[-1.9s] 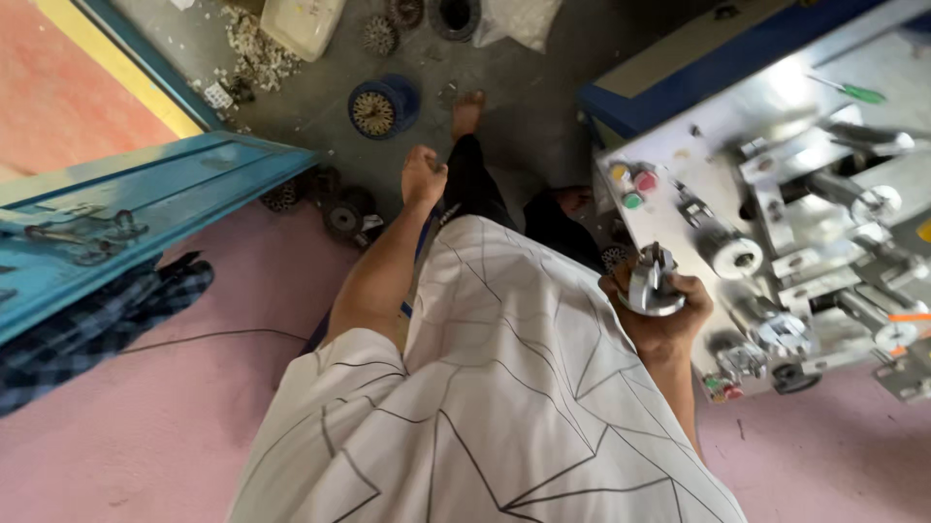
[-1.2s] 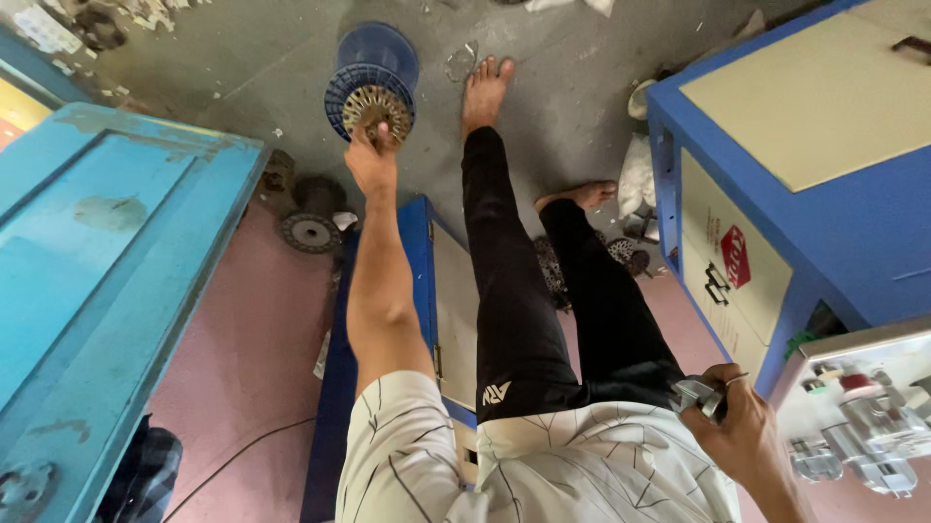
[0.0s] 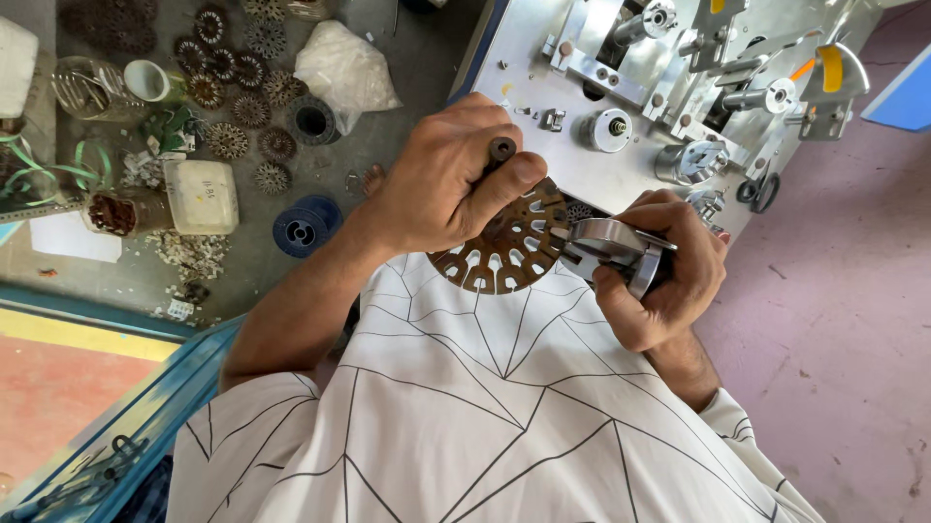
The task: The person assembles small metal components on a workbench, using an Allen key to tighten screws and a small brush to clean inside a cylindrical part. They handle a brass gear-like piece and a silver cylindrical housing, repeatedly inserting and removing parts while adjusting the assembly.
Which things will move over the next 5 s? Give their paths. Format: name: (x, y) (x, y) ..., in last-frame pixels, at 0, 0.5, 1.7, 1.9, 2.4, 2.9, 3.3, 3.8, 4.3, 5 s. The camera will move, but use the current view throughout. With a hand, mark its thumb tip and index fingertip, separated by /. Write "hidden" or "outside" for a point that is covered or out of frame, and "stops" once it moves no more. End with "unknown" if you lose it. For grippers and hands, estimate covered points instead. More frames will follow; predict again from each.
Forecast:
brass slotted gear-like disc with shaft: (502, 240) (523, 238) (535, 232) (553, 224) (570, 212) (591, 189) (571, 145) (537, 162) (500, 41) outside
silver cylindrical housing: (614, 254) (622, 257) (620, 271) (597, 304) (609, 341) (677, 204) (642, 168) (651, 224) (669, 250) (646, 253)
left hand: (540, 171)/(494, 184) (579, 184)/(529, 181) (578, 247)/(526, 207) (541, 352)/(511, 254) (545, 451)/(536, 291) (664, 99)/(611, 121) (628, 40)/(607, 81) (563, 78)/(527, 117) (487, 13)/(472, 25) outside
right hand: (615, 269)/(635, 228) (613, 261)/(639, 227) (606, 269)/(628, 235) (589, 306)/(619, 275) (571, 336)/(632, 319) (671, 212)/(690, 185) (655, 170)/(653, 141) (661, 224)/(666, 205) (687, 247)/(684, 237) (665, 253)/(663, 242)

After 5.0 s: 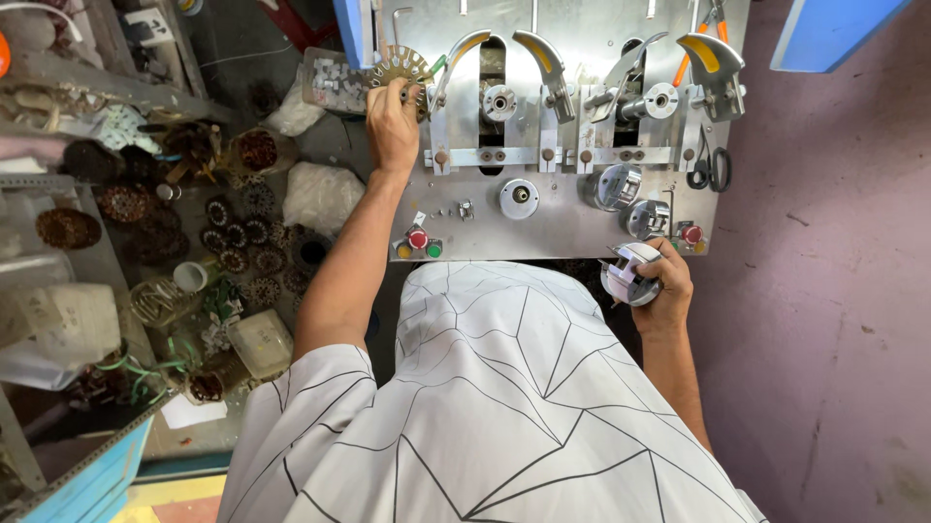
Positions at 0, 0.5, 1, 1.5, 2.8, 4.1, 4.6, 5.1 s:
brass slotted gear-like disc with shaft: (400, 78) (432, 62) (453, 83) stops
silver cylindrical housing: (631, 275) (610, 271) (558, 231) (528, 218) (526, 166) (530, 170) (524, 187) (523, 223)
silver Allen key: hidden hidden hidden hidden (557, 190) (556, 194) (546, 214) (550, 241)
left hand: (418, 87)/(408, 82) (420, 88)/(413, 72) (549, 203)/(549, 204) (502, 213)/(520, 196) (501, 160)/(512, 129) (504, 150)/(525, 126) (500, 130)/(526, 146) (529, 161)/(539, 192)
right hand: (648, 266)/(640, 256) (632, 254)/(624, 254) (580, 195)/(562, 205) (586, 200)/(577, 188) (566, 205)/(564, 191) (562, 204)/(562, 203) (550, 225)/(559, 230) (566, 249)/(561, 245)

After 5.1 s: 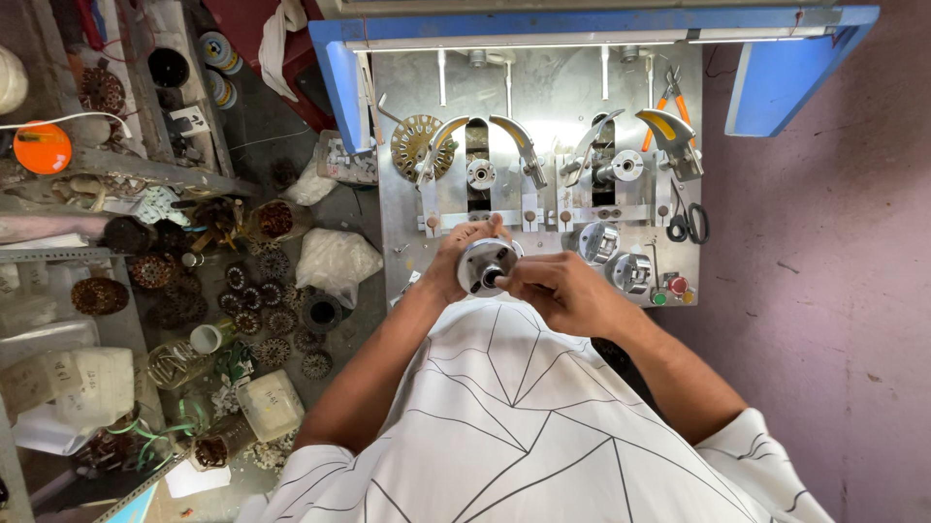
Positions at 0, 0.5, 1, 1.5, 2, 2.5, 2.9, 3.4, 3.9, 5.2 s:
silver cylindrical housing: (487, 267) (499, 246) (497, 245) (505, 248) (501, 246) (502, 250) (503, 250) (502, 248) (504, 246) (606, 269)
silver Allen key: (503, 282) (512, 243) (535, 239) (553, 256) (550, 253) (544, 257) (551, 244) (538, 232) (534, 237) (640, 292)
small cylindrical metal insert: hidden hidden hidden hidden hidden hidden hidden (508, 248) (514, 245) (483, 79)
left hand: (487, 211)/(500, 238) (488, 218)/(509, 228) (483, 206)/(512, 227) (495, 208)/(516, 224) (495, 207)/(519, 231) (495, 207)/(519, 233) (499, 207)/(514, 221) (498, 206)/(516, 222) (498, 202)/(519, 220) (508, 103)/(471, 62)
right hand: (519, 288)/(513, 285) (542, 231)/(525, 225) (536, 241)/(538, 232) (520, 262)/(541, 245) (518, 271)/(545, 225) (542, 251)/(525, 245) (524, 259)/(536, 219) (538, 245)/(528, 244) (514, 267)/(531, 229) (607, 275)/(629, 256)

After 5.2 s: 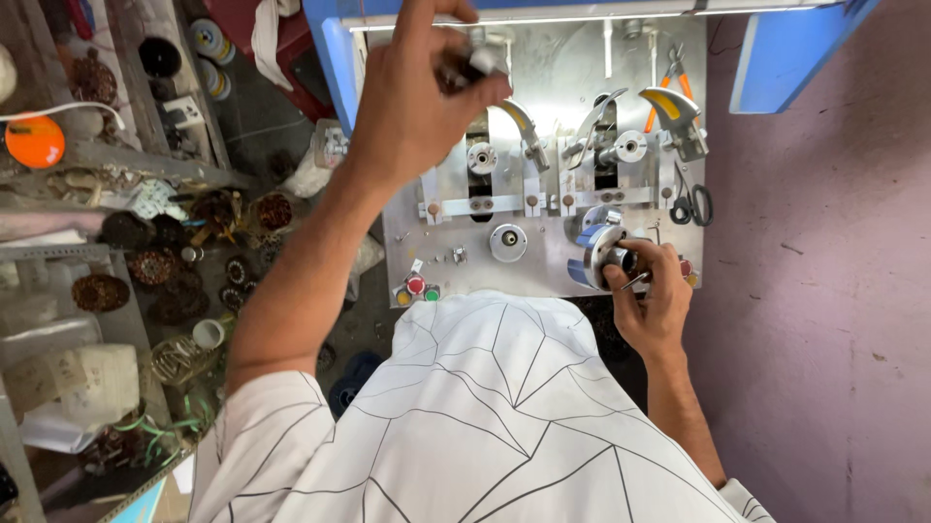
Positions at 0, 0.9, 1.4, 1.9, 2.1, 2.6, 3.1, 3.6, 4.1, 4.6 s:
silver cylindrical housing: (602, 257) (647, 233) (599, 226) (546, 252) (562, 256) (587, 263) (564, 262) (558, 259) (548, 262) (542, 260)
silver Allen key: (637, 279) (669, 264) (640, 242) hidden hidden hidden (615, 267) (639, 288) (632, 304) (625, 293)
small metal slider block: (458, 254) (458, 254) (458, 254) (458, 254) (458, 254) (454, 258) (514, 250) (512, 257) (514, 260) (525, 262)
right hand: (604, 263)/(626, 243) (648, 248)/(668, 222) (613, 233)/(632, 206) (576, 244)/(569, 242) (579, 253)/(572, 250) (598, 269)/(606, 279) (596, 255)/(587, 262) (596, 261)/(586, 263) (578, 268)/(579, 265) (572, 259)/(570, 258)

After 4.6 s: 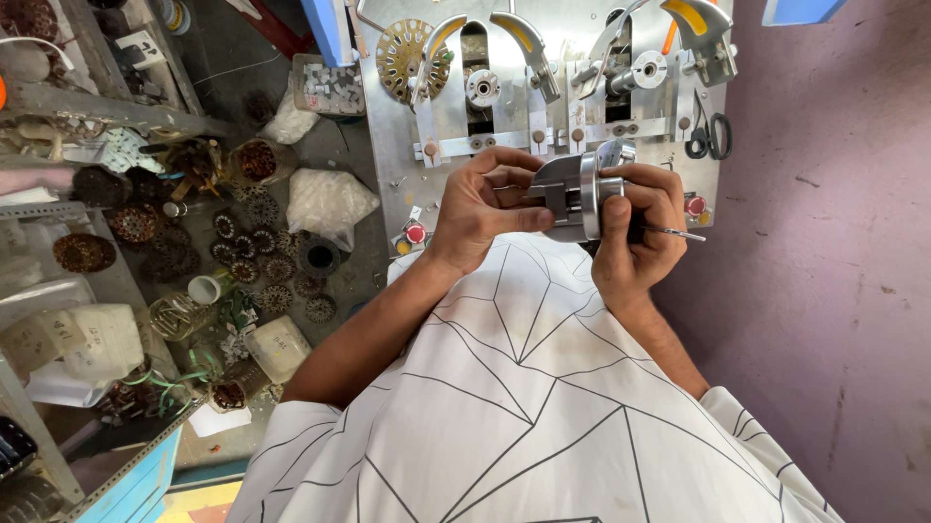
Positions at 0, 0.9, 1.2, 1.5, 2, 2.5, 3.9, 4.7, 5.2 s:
silver cylindrical housing: (573, 198) (526, 193) (528, 193) (533, 200) (529, 191) (550, 216) (575, 225) (578, 212) (616, 210)
silver Allen key: (673, 232) (642, 179) (640, 185) (666, 156) (592, 177) (583, 189) (644, 215) (647, 213) (690, 211)
small metal slider block: (550, 202) hidden hidden hidden hidden (537, 221) (554, 237) (542, 218) (575, 230)
left hand: (546, 219)/(537, 163) (500, 198)/(517, 154) (504, 198)/(524, 153) (509, 202)/(529, 157) (526, 197)/(521, 157) (553, 223)/(530, 196) (565, 238)/(554, 194) (571, 219)/(552, 173) (605, 227)/(568, 179)
right hand: (613, 194)/(607, 195) (623, 190)/(630, 180) (628, 190)/(634, 173) (633, 180)/(635, 174) (559, 198)/(567, 191) (574, 211)/(569, 209) (609, 224)/(604, 230) (617, 218)/(602, 214) (641, 229)/(638, 211)

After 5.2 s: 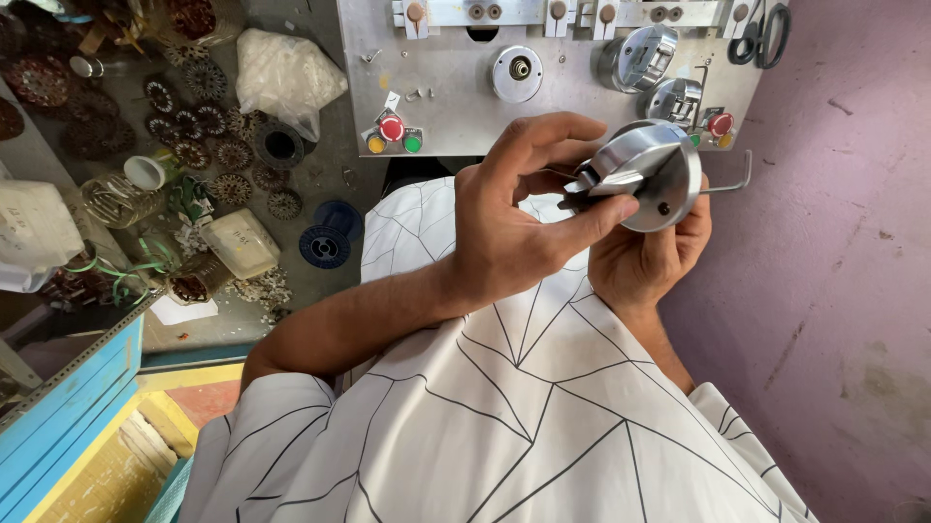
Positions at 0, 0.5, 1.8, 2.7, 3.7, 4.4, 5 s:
silver cylindrical housing: (640, 176) (690, 247) (554, 186) (502, 119) (472, 157) (480, 160) (486, 148)
silver Allen key: (732, 185) (807, 288) (679, 208) (696, 105) (585, 221) (602, 198) (560, 213)
small metal slider block: (579, 189) (599, 263) hidden hidden hidden hidden hidden
left hand: (624, 205)/(588, 132) (659, 294)/(640, 206) (533, 207)/(519, 92) (483, 107)/(517, 77) (465, 135)/(493, 113) (466, 148)/(497, 119) (469, 139)/(515, 113)
right hand: (663, 199)/(664, 173) (689, 269)/(702, 235) (596, 211)/(604, 208) (682, 117)/(691, 109) (546, 208)/(580, 179) (529, 210)/(585, 206) (552, 206)/(536, 188)

